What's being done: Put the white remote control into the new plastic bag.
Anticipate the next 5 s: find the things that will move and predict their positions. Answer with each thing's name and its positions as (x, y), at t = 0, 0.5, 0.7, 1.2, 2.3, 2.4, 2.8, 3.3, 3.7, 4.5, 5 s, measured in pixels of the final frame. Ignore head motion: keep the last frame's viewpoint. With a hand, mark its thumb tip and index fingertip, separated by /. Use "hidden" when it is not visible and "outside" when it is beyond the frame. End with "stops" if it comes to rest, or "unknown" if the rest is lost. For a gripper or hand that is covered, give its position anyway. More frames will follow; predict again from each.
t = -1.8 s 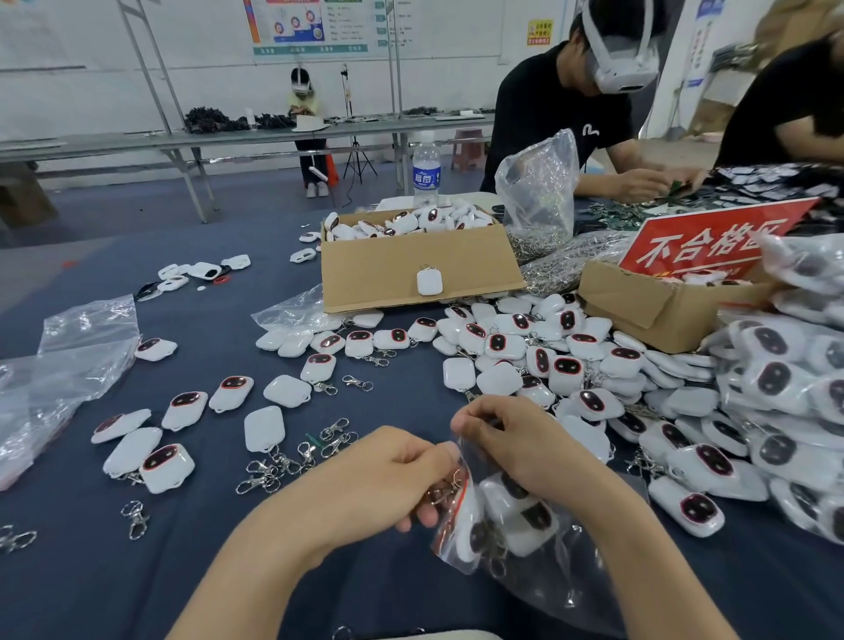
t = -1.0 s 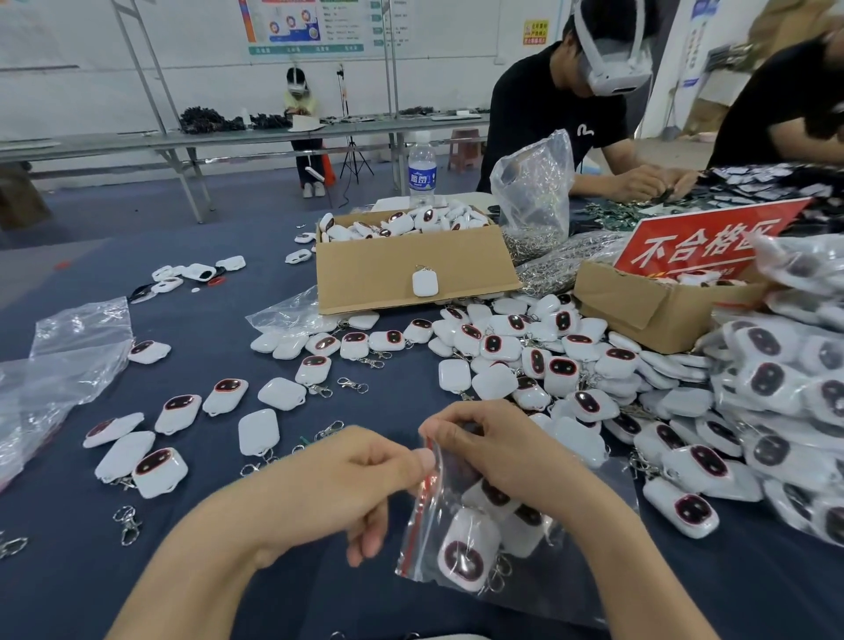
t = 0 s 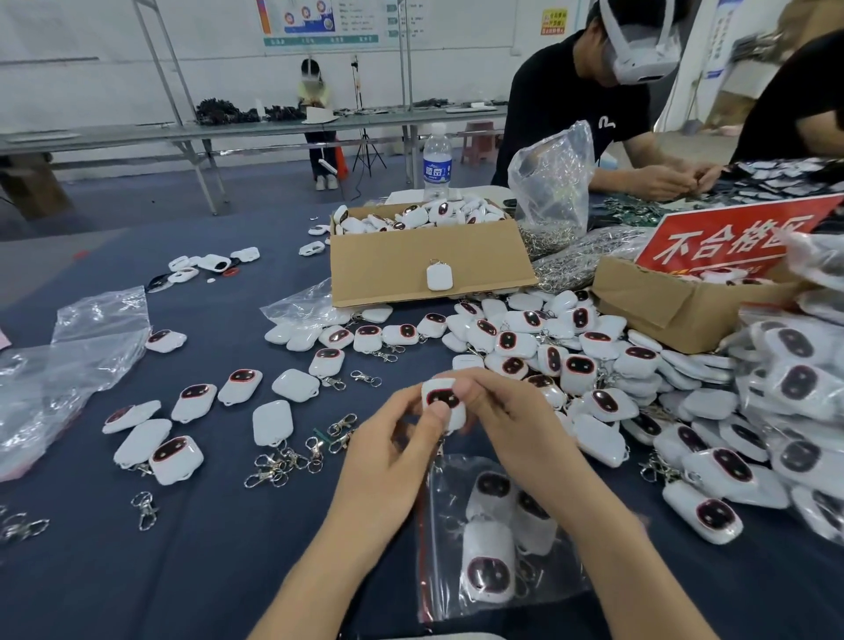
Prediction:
white key fob remote: (443, 402) (425, 404) (424, 405) (429, 404) (427, 404) (425, 417) (429, 392) (425, 396) (445, 408) (422, 491) (504, 495)
left hand: (439, 400)/(451, 388) (427, 397)/(433, 396) (426, 396)/(429, 400) (432, 401)/(437, 393) (434, 415)/(432, 397) (427, 422)/(429, 405) (427, 402)/(419, 373) (411, 395)/(445, 404) (430, 418)/(439, 400) (411, 478)/(432, 476) (434, 448)/(467, 431)
right hand: (454, 377)/(431, 388) (437, 388)/(409, 382) (434, 389)/(407, 377) (437, 390)/(421, 387) (434, 415)/(426, 390) (433, 422)/(428, 405) (430, 402)/(436, 379) (424, 402)/(436, 375) (438, 421)/(425, 394) (442, 437)/(423, 423) (445, 430)/(435, 422)

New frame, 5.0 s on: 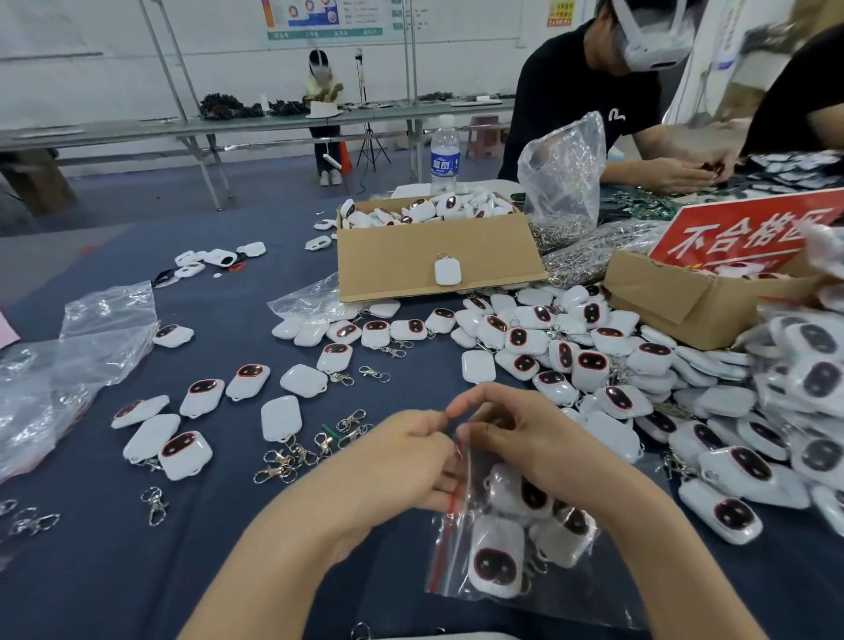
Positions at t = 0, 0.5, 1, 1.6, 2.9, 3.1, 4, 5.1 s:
white key fob remote: (518, 494) (501, 495) stops
white key fob remote: (557, 387) (543, 388) (530, 390) (438, 386) (434, 394) (435, 393) (437, 388) (427, 397)
white key fob remote: (281, 418) (296, 408) (286, 404) stops
left hand: (446, 445)/(480, 428) (297, 422)/(290, 415) (269, 408)/(269, 376) (428, 388)/(435, 368) (430, 387)/(448, 373) (430, 385)/(447, 370) (443, 407)/(445, 375) (436, 409)/(436, 389)
right hand: (456, 427)/(446, 419) (505, 408)/(504, 383) (520, 403)/(514, 361) (443, 387)/(439, 364) (440, 385)/(425, 366) (440, 383)/(426, 367) (446, 385)/(436, 363) (434, 407)/(429, 383)

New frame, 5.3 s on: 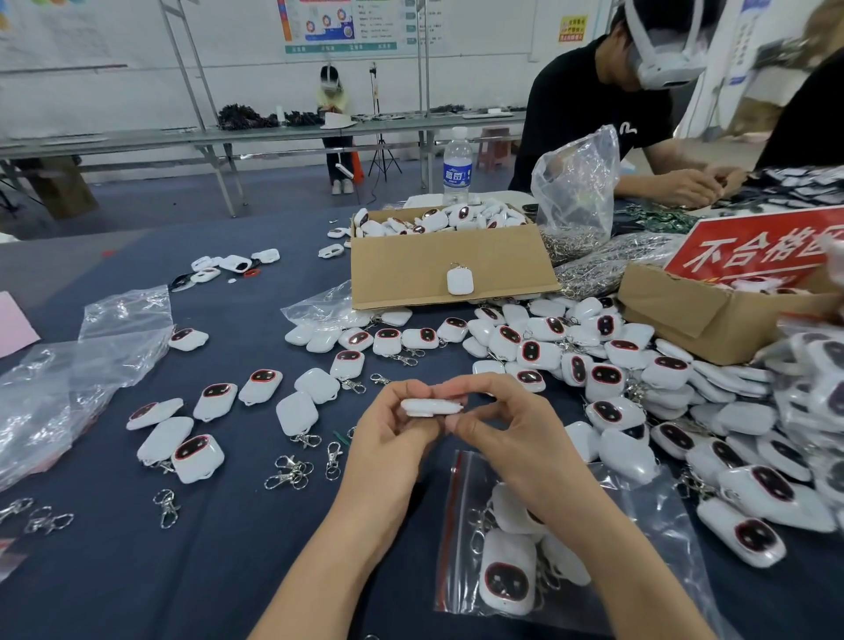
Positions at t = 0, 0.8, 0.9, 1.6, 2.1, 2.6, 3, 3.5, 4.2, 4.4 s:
clear zip bag with red seal: (562, 544) (562, 544) (562, 544) (562, 544) (562, 544) (559, 548) (565, 530) (568, 520) (576, 522) (576, 522)
white key fob remote: (508, 571) (508, 571) (508, 571) (508, 571) (508, 571) (512, 579) (530, 570) (522, 552) stops
white key fob remote: (514, 509) (514, 509) (514, 509) (514, 509) (514, 509) (521, 512) (534, 498) (550, 482) (543, 484) (543, 484)
white key fob remote: (431, 406) (471, 388) (472, 388) (441, 387) (411, 462) (456, 523) (527, 526) (554, 524) (550, 532) (550, 532)
white key fob remote: hidden hidden hidden hidden hidden hidden hidden hidden (575, 420) (576, 392)
left hand: (442, 419)/(436, 397) (467, 405)/(467, 373) (466, 404)/(465, 373) (413, 377)/(452, 424) (404, 453)/(421, 449) (448, 510)/(453, 506) (468, 486)/(495, 487) (423, 464)/(468, 467) (404, 433)/(442, 437) (404, 429)/(443, 423)
right hand: (445, 421)/(439, 393) (476, 393)/(451, 400) (478, 397)/(452, 400) (451, 391)/(445, 407) (488, 393)/(474, 391) (458, 455)/(453, 445) (476, 427)/(474, 442) (494, 400)/(484, 403) (553, 418)/(552, 390) (544, 385)/(548, 359)

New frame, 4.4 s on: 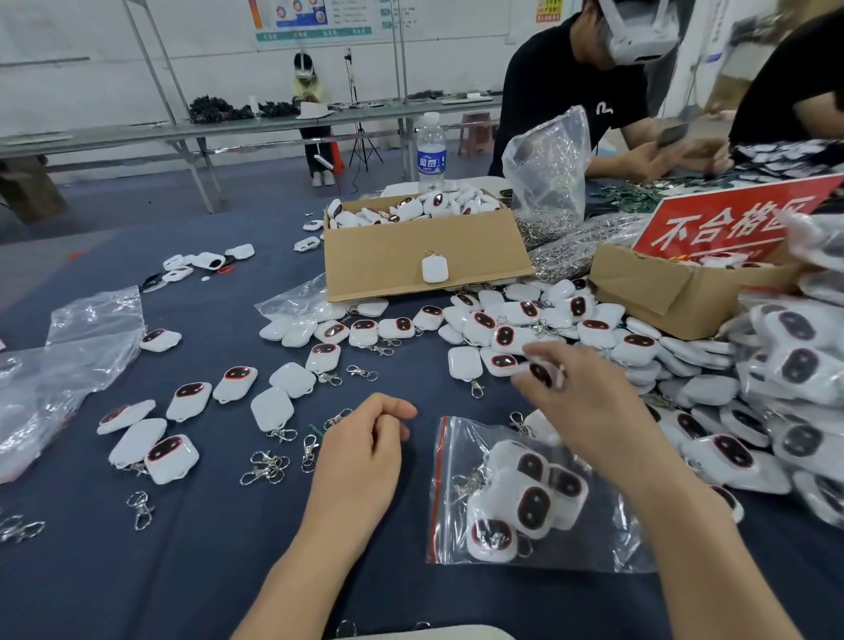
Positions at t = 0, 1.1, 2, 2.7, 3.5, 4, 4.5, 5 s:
white key fob remote: (546, 373) (410, 395) (421, 391) (419, 390) (427, 396) (410, 392) (394, 394) (392, 407)
left hand: (379, 418)/(416, 410) (404, 385)/(418, 396) (421, 391)/(428, 381) (424, 405)/(429, 377) (423, 408)/(434, 386) (378, 367)/(419, 433) (354, 364)/(383, 443) (386, 403)/(399, 381)
right hand: (514, 367)/(519, 342) (422, 383)/(397, 381) (434, 375)/(418, 383) (430, 386)/(415, 374) (443, 409)/(414, 387) (404, 400)/(406, 420) (392, 401)/(397, 423) (437, 374)/(422, 388)

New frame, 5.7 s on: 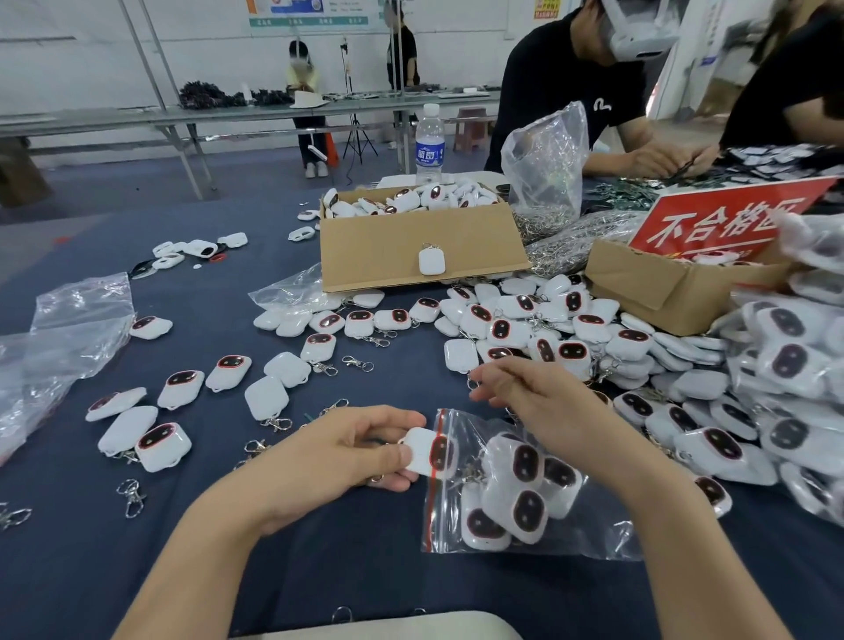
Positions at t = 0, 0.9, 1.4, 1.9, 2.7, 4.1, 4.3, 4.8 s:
white key fob remote: (484, 521) (503, 523) (525, 524) stops
white key fob remote: (513, 459) (537, 470) (551, 461) stops
white key fob remote: (516, 508) (540, 512) (558, 510) (552, 518) stops
white key fob remote: (430, 453) (468, 489) (475, 504) (468, 503) stops
white key fob remote: (585, 399) (585, 399) (573, 375) (575, 386) (471, 357) (411, 380) (415, 378) (418, 377)
left hand: (407, 455)/(426, 425) (476, 451)/(463, 465) (434, 467)/(467, 475) (402, 405)/(418, 410) (430, 364)/(440, 350) (399, 376)/(419, 369) (402, 373)/(421, 368) (407, 368)/(422, 366)
right hand: (484, 367)/(468, 381) (455, 404)/(461, 412) (547, 369)/(539, 350) (552, 393)/(549, 362) (473, 341)/(473, 325) (421, 372)/(406, 379) (428, 364)/(411, 380) (431, 363)/(415, 383)

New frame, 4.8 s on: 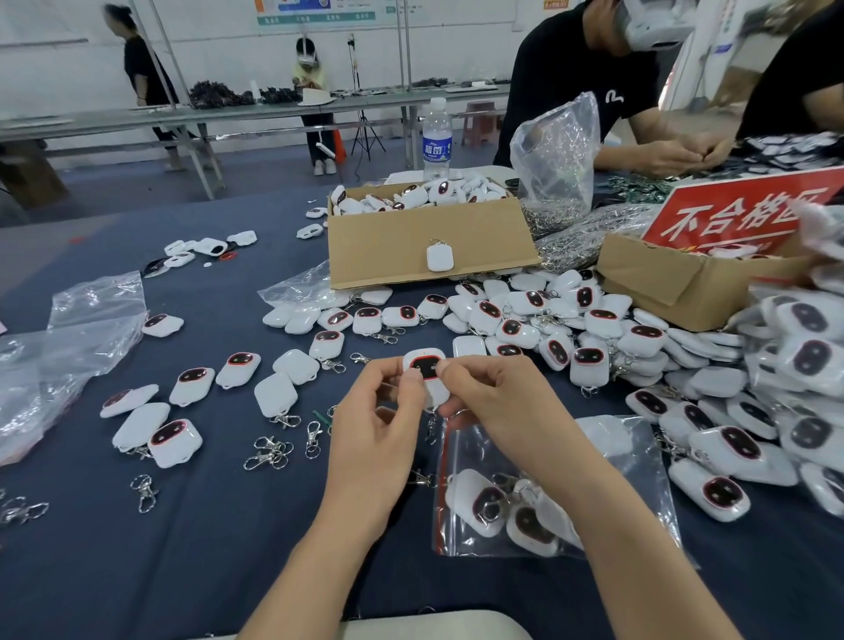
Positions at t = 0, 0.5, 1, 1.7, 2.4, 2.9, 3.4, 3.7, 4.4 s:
white key fob remote: (476, 501) (476, 501) (476, 501) (476, 501) (476, 501) (479, 505) (482, 514) stops
white key fob remote: (426, 375) (425, 372) (426, 369) (442, 365) (418, 443) (466, 449) (487, 461) (484, 473) (484, 473)
white key fob remote: (547, 413) (547, 413) (547, 413) (547, 413) (547, 413) (547, 413) (547, 413) (547, 413) (548, 396)
left hand: (415, 366)/(430, 363) (432, 382)/(433, 360) (429, 379)/(430, 359) (446, 383)/(445, 345) (408, 424)/(411, 417) (446, 436)/(443, 431) (452, 436)/(454, 386) (424, 409)/(445, 384) (420, 412)/(441, 407)
right hand: (439, 361)/(424, 380) (439, 364)/(420, 367) (433, 379)/(415, 363) (457, 387)/(416, 380) (470, 389)/(455, 379) (455, 408)/(439, 387) (487, 405)/(441, 393) (498, 362)/(481, 348) (531, 384)/(522, 371)

